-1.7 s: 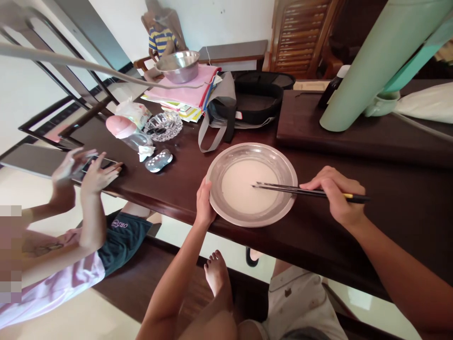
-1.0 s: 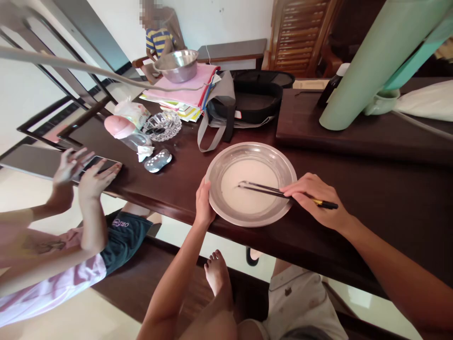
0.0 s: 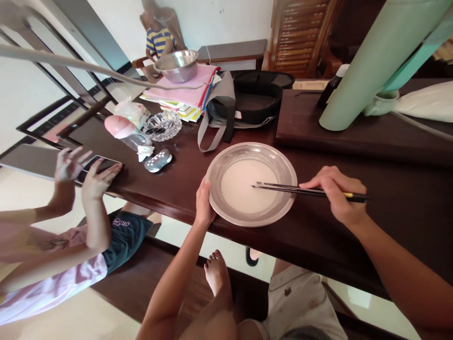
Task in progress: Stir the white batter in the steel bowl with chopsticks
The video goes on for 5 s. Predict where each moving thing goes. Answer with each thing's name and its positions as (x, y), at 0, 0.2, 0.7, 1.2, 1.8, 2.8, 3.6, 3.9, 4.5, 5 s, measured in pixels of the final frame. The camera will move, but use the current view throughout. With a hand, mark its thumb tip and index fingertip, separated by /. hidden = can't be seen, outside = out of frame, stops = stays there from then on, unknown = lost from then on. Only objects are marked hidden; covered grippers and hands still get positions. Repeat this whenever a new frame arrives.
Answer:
pair of black chopsticks: (311, 192) (293, 198) (289, 194) (301, 192) (305, 199) (288, 194) (287, 197) (310, 195) (288, 194) (295, 189)
right hand: (314, 184)/(300, 190) (302, 191)/(291, 198) (298, 192)/(289, 197) (306, 187)/(295, 193) (310, 188)/(296, 197) (298, 191)/(288, 196) (297, 192)/(289, 197) (315, 182)/(301, 193) (298, 189)/(288, 194) (303, 186)/(293, 193)

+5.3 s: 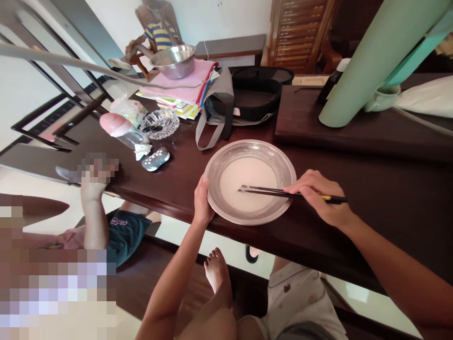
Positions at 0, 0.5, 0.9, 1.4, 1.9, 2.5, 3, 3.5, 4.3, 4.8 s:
pair of black chopsticks: (294, 195) (288, 191) (290, 193) (293, 187) (310, 187) (301, 196) (292, 196) (288, 192) (294, 196) (290, 191)
right hand: (301, 187)/(292, 195) (298, 188)/(288, 192) (301, 187)/(290, 191) (301, 185)/(291, 190) (316, 179)/(301, 186) (307, 186)/(294, 194) (300, 188)/(291, 196) (298, 189)/(290, 194) (303, 187)/(292, 195) (300, 187)/(292, 194)

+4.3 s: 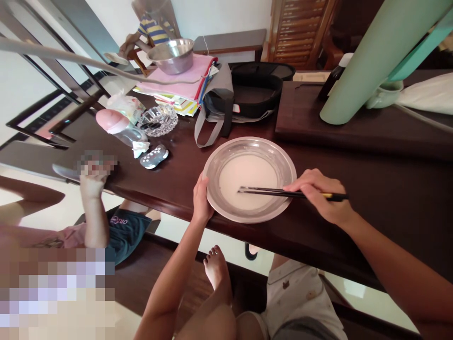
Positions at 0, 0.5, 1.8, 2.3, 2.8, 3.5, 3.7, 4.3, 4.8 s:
pair of black chopsticks: (294, 194) (290, 188) (290, 188) (304, 186) (314, 188) (292, 186) (314, 192) (294, 191) (298, 187)
right hand: (304, 185)/(292, 193) (300, 185)/(292, 192) (300, 187)/(291, 192) (310, 180)/(299, 188) (321, 177)/(306, 187) (301, 185)/(291, 189) (321, 178)/(304, 189) (304, 185)/(292, 190) (306, 183)/(293, 187)

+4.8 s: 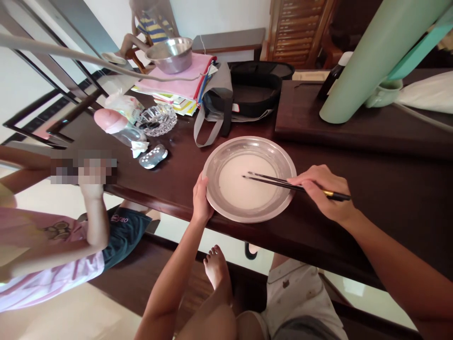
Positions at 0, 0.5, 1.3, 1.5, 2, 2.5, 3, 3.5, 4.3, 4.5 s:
pair of black chopsticks: (297, 186) (316, 189) (306, 186) (303, 194) (290, 192) (294, 186) (302, 185) (312, 185) (303, 185) (296, 192)
left hand: (207, 176)/(212, 166) (207, 176)/(213, 167) (207, 176)/(213, 167) (207, 176)/(213, 166) (200, 175)/(199, 162) (226, 247)/(234, 247) (219, 254)/(224, 248) (167, 198)/(185, 189) (207, 169)/(215, 169) (206, 170)/(214, 171)
right hand: (305, 183)/(293, 187) (324, 175)/(305, 185) (311, 179)/(298, 186) (310, 182)/(297, 191) (301, 185)/(289, 190) (305, 183)/(292, 187) (309, 182)/(297, 188) (319, 176)/(303, 185) (309, 180)/(298, 188) (306, 183)/(295, 190)

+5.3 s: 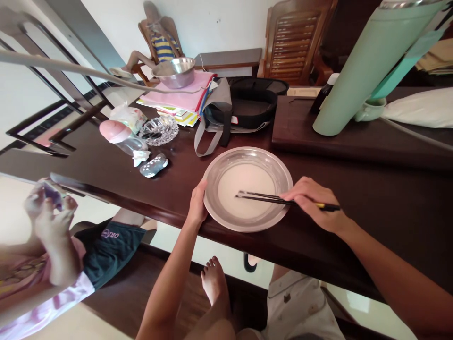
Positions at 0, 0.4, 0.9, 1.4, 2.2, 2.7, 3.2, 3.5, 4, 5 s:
pair of black chopsticks: (288, 201) (291, 200) (284, 196) (299, 193) (295, 194) (308, 195) (303, 201) (307, 196) (307, 202) (283, 200)
right hand: (298, 196)/(288, 201) (299, 193)/(289, 199) (295, 195)/(284, 196) (304, 189)/(291, 193) (301, 192)/(291, 197) (313, 186)/(298, 195) (307, 191)/(295, 199) (311, 188)/(298, 196) (311, 189)/(296, 197) (293, 197)/(284, 201)

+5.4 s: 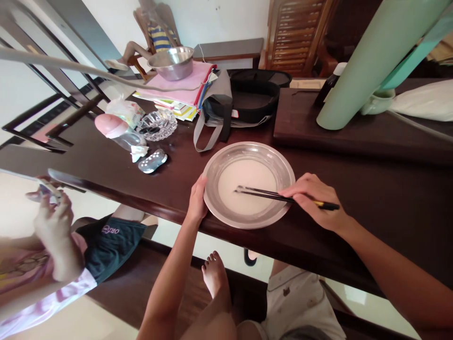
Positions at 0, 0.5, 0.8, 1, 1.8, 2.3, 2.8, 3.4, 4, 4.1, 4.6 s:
pair of black chopsticks: (287, 197) (291, 191) (300, 198) (302, 191) (293, 191) (309, 194) (310, 198) (285, 195) (310, 197) (298, 200) (285, 196)
right hand: (297, 193)/(287, 197) (299, 191)/(289, 194) (309, 188)/(295, 194) (309, 187)/(295, 192) (300, 190)/(291, 195) (314, 186)/(299, 192) (313, 186)/(299, 195) (295, 194)/(287, 197) (312, 187)/(300, 197) (304, 192)/(294, 199) (295, 194)/(286, 198)

